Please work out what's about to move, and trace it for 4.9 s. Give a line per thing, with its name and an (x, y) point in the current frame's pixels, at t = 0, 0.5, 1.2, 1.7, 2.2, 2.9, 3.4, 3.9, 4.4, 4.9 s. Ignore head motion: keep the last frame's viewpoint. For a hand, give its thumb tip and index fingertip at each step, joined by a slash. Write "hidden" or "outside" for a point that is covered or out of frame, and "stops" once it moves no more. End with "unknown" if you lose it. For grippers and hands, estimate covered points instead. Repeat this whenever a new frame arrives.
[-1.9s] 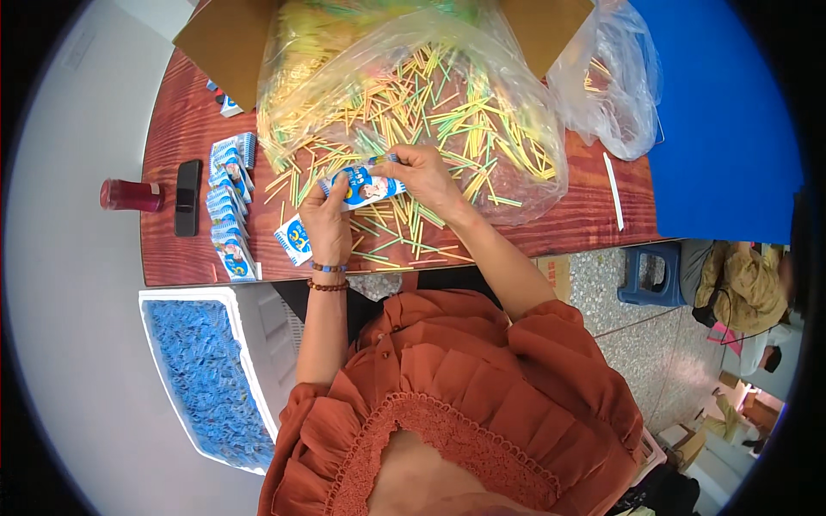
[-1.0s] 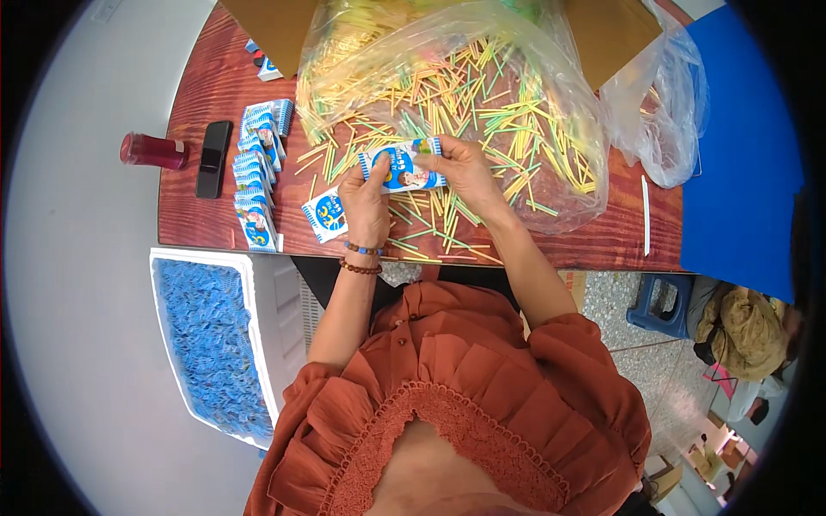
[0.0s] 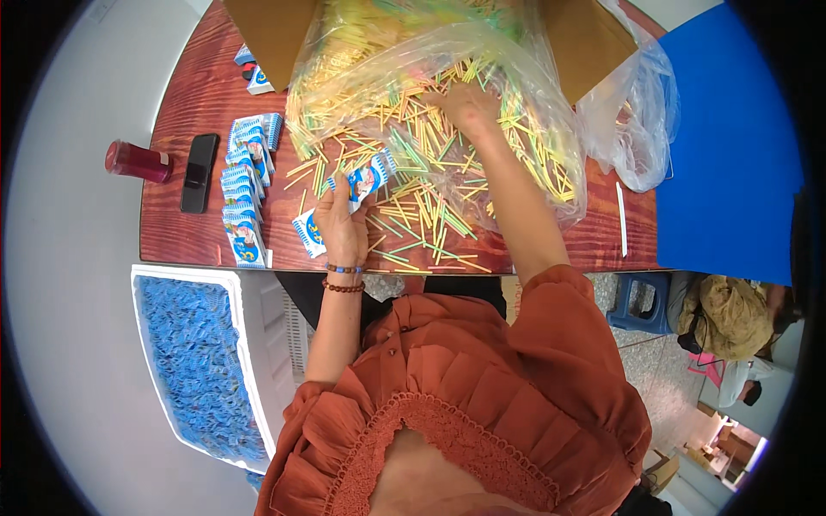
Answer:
blue and white candy packet: (363, 179) (367, 178) (379, 175) (389, 161) (384, 165) (393, 137) (379, 135) (265, 213) (247, 140) hidden
bunch of colored candy straws: hidden hidden (485, 100) (485, 115) (436, 133) hidden hidden hidden hidden hidden
left hand: (337, 177)/(353, 181) (339, 176)/(354, 178) (355, 172)/(368, 172) (360, 160)/(380, 163) (354, 163)/(372, 159) (369, 139)/(379, 128) (354, 141)/(369, 129) (234, 258)/(207, 257) (276, 220)/(220, 223) (272, 214)/(222, 219)
right hand: (424, 95)/(455, 103) (435, 108)/(452, 106) (481, 88)/(470, 86) (469, 104)/(434, 102) (419, 131)/(394, 118) (413, 112)/(398, 88) (422, 122)/(414, 104) (268, 192)/(266, 194) (240, 140)/(251, 119) (242, 161)/(240, 158)

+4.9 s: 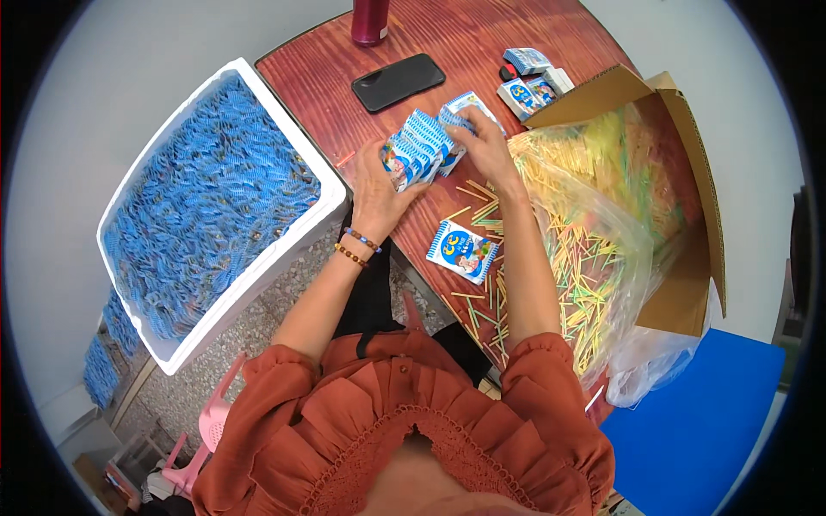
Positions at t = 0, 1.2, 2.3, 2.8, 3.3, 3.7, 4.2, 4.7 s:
stack of blue and white candy packets: (419, 146) (414, 170) (398, 171) (217, 316) (166, 346) (170, 320) (161, 321) (173, 325)
small stack of blue and white candy packets: hidden hidden hidden (254, 224) (189, 300) (191, 302) (198, 312) hidden
left hand: (420, 187)/(386, 143) (413, 189)/(385, 152) (391, 188)/(365, 154) (229, 309)/(200, 305) (169, 341)/(163, 335) (171, 314)/(168, 303) (163, 316)/(158, 303) (189, 332)/(145, 314)
right hand: (451, 129)/(449, 123) (425, 170)/(426, 147) (399, 173)/(414, 145) (251, 221)/(254, 185) (184, 299)/(180, 271) (192, 308)/(186, 282) (212, 301)/(198, 294) (155, 345)/(161, 303)

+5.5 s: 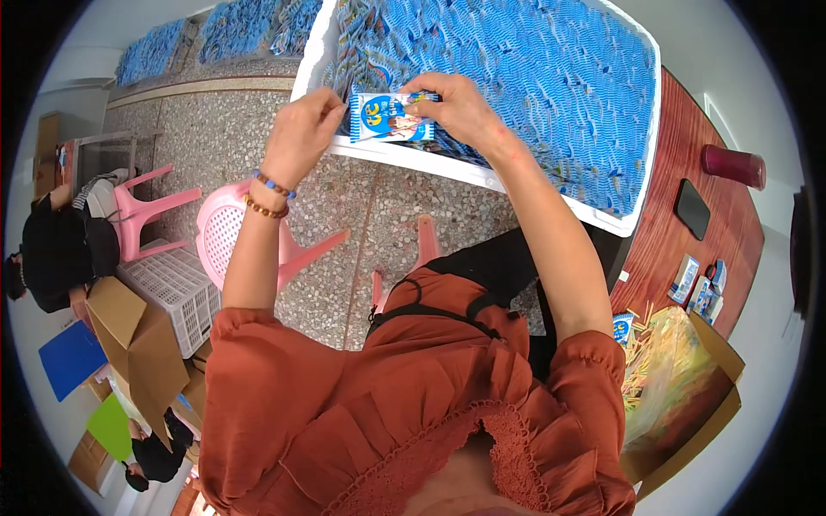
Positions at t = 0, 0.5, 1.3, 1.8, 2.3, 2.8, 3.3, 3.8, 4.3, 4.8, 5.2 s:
stack of blue and white candy packets: (392, 117) (397, 109) (393, 118) (380, 114) (374, 121) (374, 124) hidden hidden hidden hidden hidden
blue and white candy packet: (622, 330) (622, 330) (622, 330) (622, 330) (622, 330) (622, 330) (622, 330) (622, 330) (605, 324) (624, 326) (614, 347)
left hand: (342, 110)/(337, 96) (351, 74)/(343, 63) (376, 96)/(374, 98) (378, 133)/(382, 95) (362, 133)/(355, 116) (372, 132)/(361, 125) (336, 111)/(332, 101) (603, 279)/(613, 278) (619, 318)/(633, 313) (626, 332)/(632, 323) (628, 346)/(628, 345)
right hand: (410, 110)/(404, 96) (418, 103)/(411, 90) (411, 104)/(399, 92) (392, 106)/(383, 94) (387, 129)/(377, 100) (399, 121)/(389, 109) (485, 113)/(480, 97) (620, 327)/(624, 325) (613, 337)/(612, 339) (627, 349)/(627, 344) (614, 368)/(611, 363)

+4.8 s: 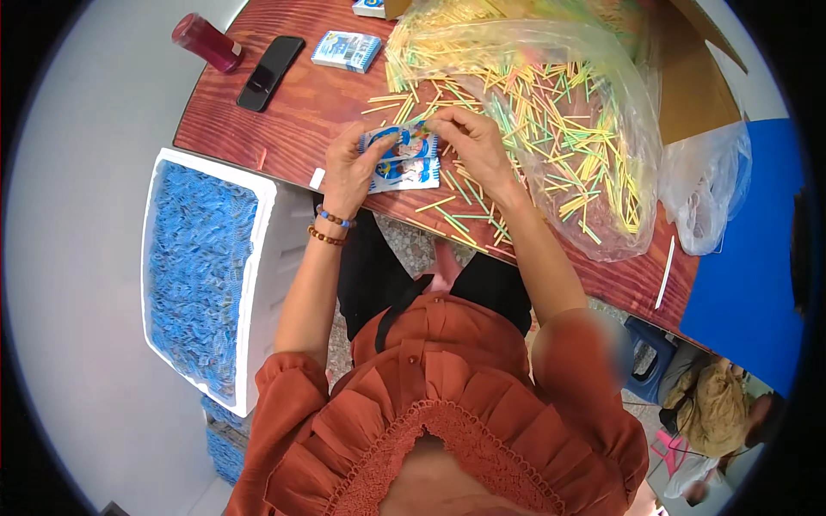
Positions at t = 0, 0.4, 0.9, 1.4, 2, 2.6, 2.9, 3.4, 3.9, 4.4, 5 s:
blue and white candy packet: (400, 142) (420, 162) (456, 172) (458, 175) (446, 174) (446, 176) (448, 165) (480, 150) (475, 153) (451, 144) (437, 143)
bunch of colored candy straws: hidden hidden hidden hidden hidden (580, 124) (600, 114) (586, 125) (521, 132) hidden hidden
few yellow candy straws: hidden hidden hidden hidden hidden hidden hidden hidden hidden (572, 98) (531, 104)
left hand: (394, 146)/(388, 135) (402, 149)/(407, 142) (425, 154)/(440, 158) (427, 155)/(442, 160) (417, 159)/(432, 162) (418, 161)/(434, 158) (424, 155)/(436, 155) (446, 138)/(468, 148) (442, 140)/(459, 134) (419, 136)/(441, 129) (403, 136)/(428, 128)
right hand: (434, 128)/(428, 128) (449, 156)/(444, 160) (498, 184)/(497, 161) (524, 185)/(515, 171) (573, 143)/(580, 125) (575, 133)/(581, 116) (601, 101)/(589, 98) (594, 118)/(571, 108) (536, 122)/(508, 97) (567, 103)/(566, 101) (519, 119)/(517, 118)

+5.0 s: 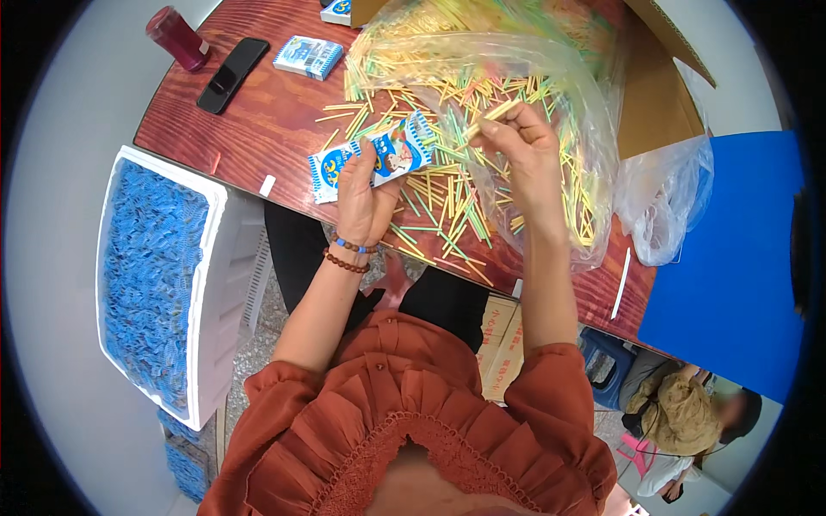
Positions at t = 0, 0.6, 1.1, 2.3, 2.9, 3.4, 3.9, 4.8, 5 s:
blue and white candy packet: (395, 151) (360, 122) (318, 84) (310, 68) stops
blue and white candy packet: (336, 172) (336, 172) (336, 172) (371, 147) (432, 183) (430, 184) (415, 180) (407, 175) (405, 173)
left hand: (361, 142)/(387, 136) (330, 126)/(353, 109) (288, 101)/(296, 90) (361, 141)/(363, 142) (393, 161)/(406, 165) (404, 162)/(415, 167) (382, 161)/(402, 167) (375, 159)/(393, 162) (373, 160)/(392, 161)
right hand: (479, 130)/(478, 129) (385, 128)/(380, 110) (344, 65)/(345, 68) (393, 145)/(390, 144) (479, 171)/(467, 175) (441, 210)/(434, 195) (490, 67)/(495, 62) (481, 83)/(498, 83) (478, 84)/(492, 86)

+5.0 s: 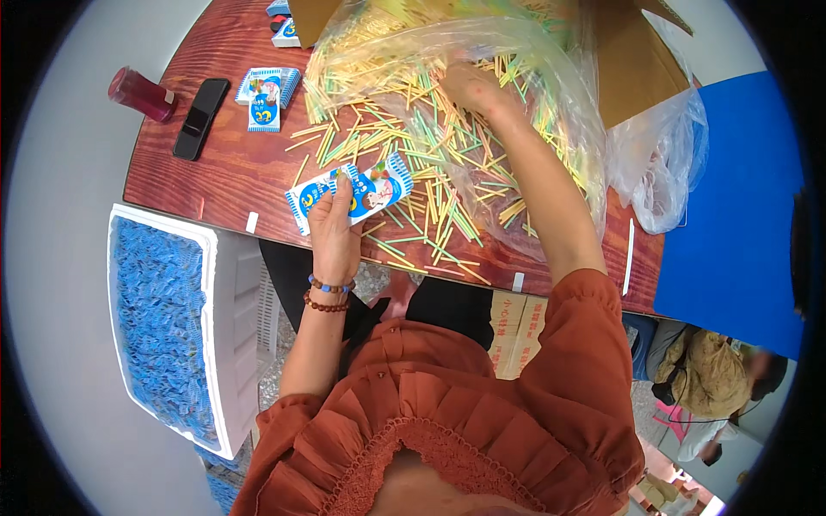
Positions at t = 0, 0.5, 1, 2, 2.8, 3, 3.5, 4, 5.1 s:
blue and white candy packet: (373, 188) (387, 178) (404, 167) (401, 161) (307, 134) (270, 127) (261, 112) stops
blue and white candy packet: (316, 199) (316, 199) (316, 199) (316, 199) (316, 199) (316, 199) (316, 199) (319, 200) (354, 178)
bunch of colored candy straws: (445, 77) (513, 91) (518, 113) (443, 135) hidden hidden hidden hidden hidden
left hand: (339, 182)/(359, 179) (355, 172)/(374, 175) (369, 159)/(396, 159) (363, 157)/(387, 151) (284, 149)/(298, 128) (253, 154)/(261, 138) (251, 140)/(245, 134) (312, 183)/(300, 167) (328, 166)/(341, 163)
right hand: (437, 77)/(453, 75) (507, 82)/(495, 80) (510, 104)/(482, 109) (447, 127)/(418, 106) (329, 131)/(318, 125) (293, 107)/(291, 108) (325, 140)/(331, 121) (342, 169)/(353, 159) (382, 162)/(375, 167)

